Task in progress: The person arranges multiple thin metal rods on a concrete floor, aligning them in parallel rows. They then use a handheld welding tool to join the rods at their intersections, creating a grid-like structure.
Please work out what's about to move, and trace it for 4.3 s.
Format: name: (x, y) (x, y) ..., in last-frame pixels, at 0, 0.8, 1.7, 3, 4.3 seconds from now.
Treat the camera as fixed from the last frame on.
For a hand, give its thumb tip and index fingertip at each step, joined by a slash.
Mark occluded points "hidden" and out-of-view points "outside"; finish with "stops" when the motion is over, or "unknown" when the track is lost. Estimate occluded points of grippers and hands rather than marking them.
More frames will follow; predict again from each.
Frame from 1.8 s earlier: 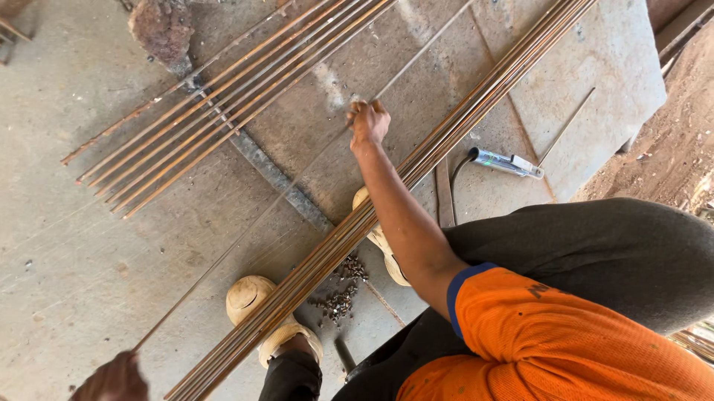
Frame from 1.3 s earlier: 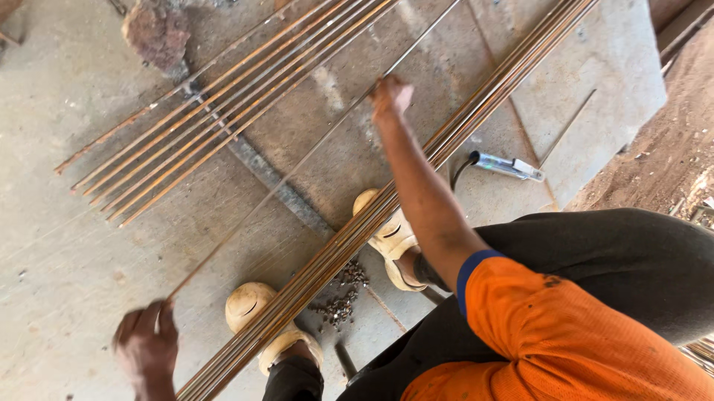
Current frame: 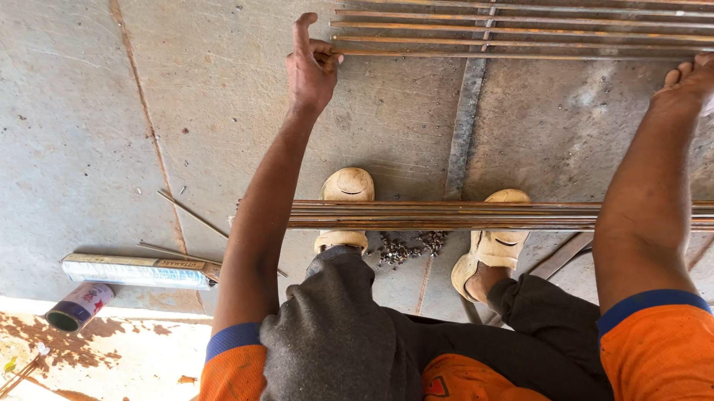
thin metal rod: (513, 56) (555, 65) stops
small metal spacer piece: hidden hidden hidden (467, 92) (486, 58)
left hand: (340, 42)/outside (324, 60)/(301, 20) (254, 158)/(223, 138) (293, 195)/(298, 199) (295, 198)/(296, 200)
right hand: outside (712, 17)/(712, 21) (390, 237)/(392, 234) (473, 80)/(472, 76) (484, 55)/(482, 49)

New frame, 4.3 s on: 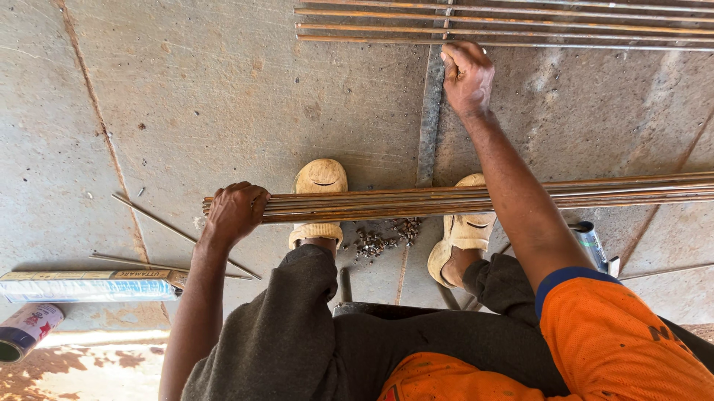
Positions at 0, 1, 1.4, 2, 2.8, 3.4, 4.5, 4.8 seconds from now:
thin rusty metal rod: hidden (488, 151) (471, 133) (497, 105) (506, 57) (503, 52) (512, 62) (512, 62)
left hand: (263, 194)/(265, 198) (214, 131)/(212, 123) (204, 133)/(196, 127) (289, 120)/(288, 115) (312, 58)/(310, 43) (305, 48)/(279, 2) (226, 131)/(179, 109) (222, 149)/(176, 130)
right hand: (443, 46)/(440, 40) (566, 143)/(562, 137) (548, 115)/(550, 110) (607, 87)/(611, 93) (620, 52)/(630, 54) (624, 46)/(624, 50) (373, 247)/(359, 235) (376, 244)/(362, 235)

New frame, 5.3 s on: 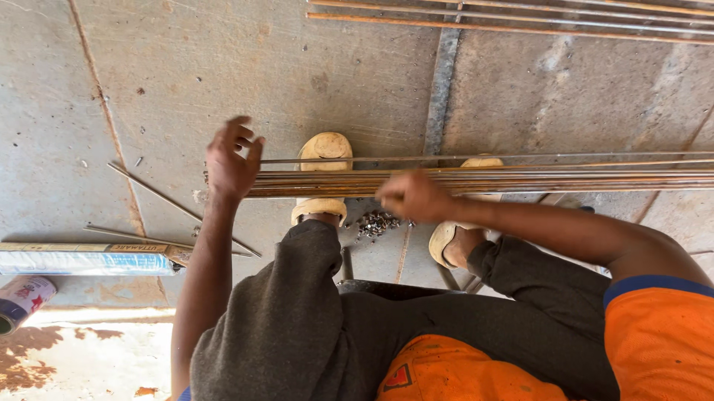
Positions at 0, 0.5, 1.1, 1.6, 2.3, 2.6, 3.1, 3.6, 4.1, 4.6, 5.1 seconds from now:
thin gray metal rod: (463, 156) (463, 157) (459, 157) (461, 156) (456, 123) (470, 111) (490, 94) (512, 79) (508, 63) (508, 47) (521, 41)
small metal spacer piece: (379, 198) (457, 41) (453, 35) hidden hidden hidden hidden hidden hidden hidden hidden
left hand: (258, 138)/(250, 118) (277, 162)/(274, 162) (272, 165)/(263, 162) (270, 165)/(261, 165) (185, 119)/(181, 116) (199, 122)/(188, 121) (263, 108)/(260, 103) (307, 86)/(300, 78) (316, 61)/(312, 50) (312, 34)/outside (311, 27)/outside
right hand: (387, 202)/(382, 199) (462, 36)/(460, 30) (453, 29)/(453, 25) (462, 28)/(455, 25) (557, 111)/(549, 108) (552, 95)/(553, 93) (588, 91)/(599, 84) (624, 61)/(632, 60) (630, 54)/(634, 57) (624, 44)/(643, 55) (628, 39)/(642, 49)

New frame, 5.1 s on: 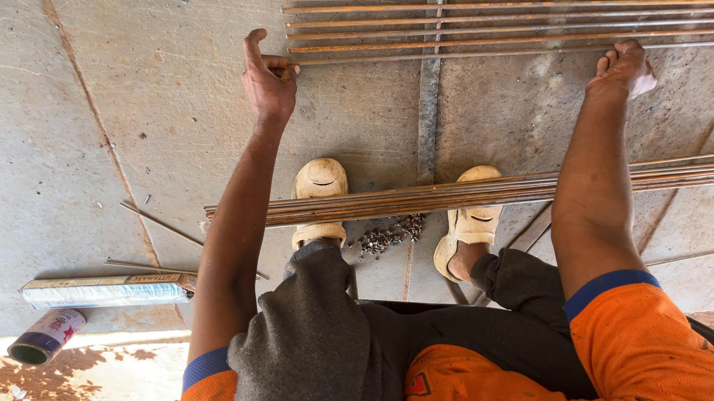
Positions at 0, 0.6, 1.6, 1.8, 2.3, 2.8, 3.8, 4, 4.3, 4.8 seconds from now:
thin gray metal rod: (502, 53) (484, 53) (491, 54) (494, 59) stops
small metal spacer piece: hidden hidden hidden hidden hidden (373, 215) (440, 58) stops
left hand: (295, 60)/(263, 18) (293, 59)/(262, 12) (292, 64)/(264, 16) (263, 88)/(226, 49) (219, 153)/(174, 135) (239, 174)/(214, 155) (274, 205)/(269, 199) stops
right hand: (621, 35)/(636, 44) (625, 32)/(629, 37) (635, 24)/(634, 27) (522, 18)/outside (395, 237)/(377, 223) (383, 215)/(377, 214) (438, 57)/(439, 52) stops

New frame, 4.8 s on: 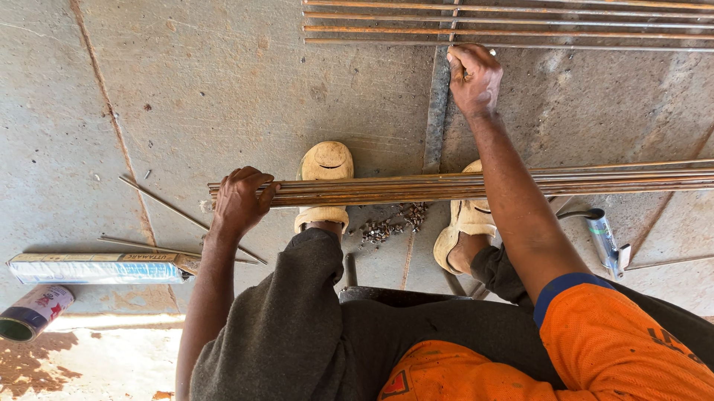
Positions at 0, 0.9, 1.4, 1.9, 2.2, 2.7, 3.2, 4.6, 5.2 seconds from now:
thin metal rod: hidden (460, 171) (487, 150) (467, 136) (492, 121) (507, 98) (525, 61) (508, 53) (508, 54)
left hand: (276, 186)/(272, 181) (269, 170)/(266, 173) (238, 144)/(234, 146) (202, 130)/(195, 121) (242, 139)/(233, 137) (298, 116)/(307, 112) (306, 59)/(294, 30) (312, 44)/outside (310, 41)/outside
right hand: (449, 50)/(449, 45) (522, 46)/(515, 44) (589, 129)/(590, 128) (554, 120)/(560, 112) (560, 108)/(573, 104) (619, 84)/(631, 81) (633, 57)/(643, 63) (643, 44)/(643, 53) (641, 43)/(639, 49)

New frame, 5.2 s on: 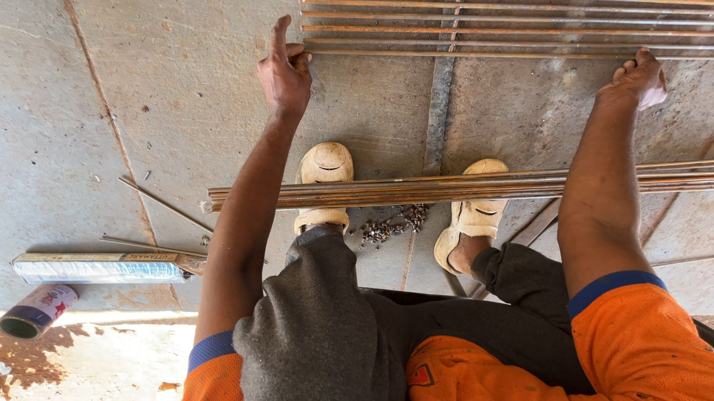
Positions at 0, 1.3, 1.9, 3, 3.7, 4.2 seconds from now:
thin metal rod: hidden hidden hidden hidden (459, 150) (453, 127)
small metal spacer piece: hidden (369, 232) (451, 64) (451, 46) hidden hidden
left hand: (307, 41)/outside (239, 136)/(216, 115) (287, 188)/(284, 182) (288, 188)/(290, 185) (246, 148)/(248, 142) (206, 147)/(199, 145)
right hand: (650, 39)/(647, 46) (375, 237)/(374, 233) (454, 55)/(453, 53) (497, 49)/(491, 46) (610, 141)/(604, 138) (580, 109)/(577, 102)

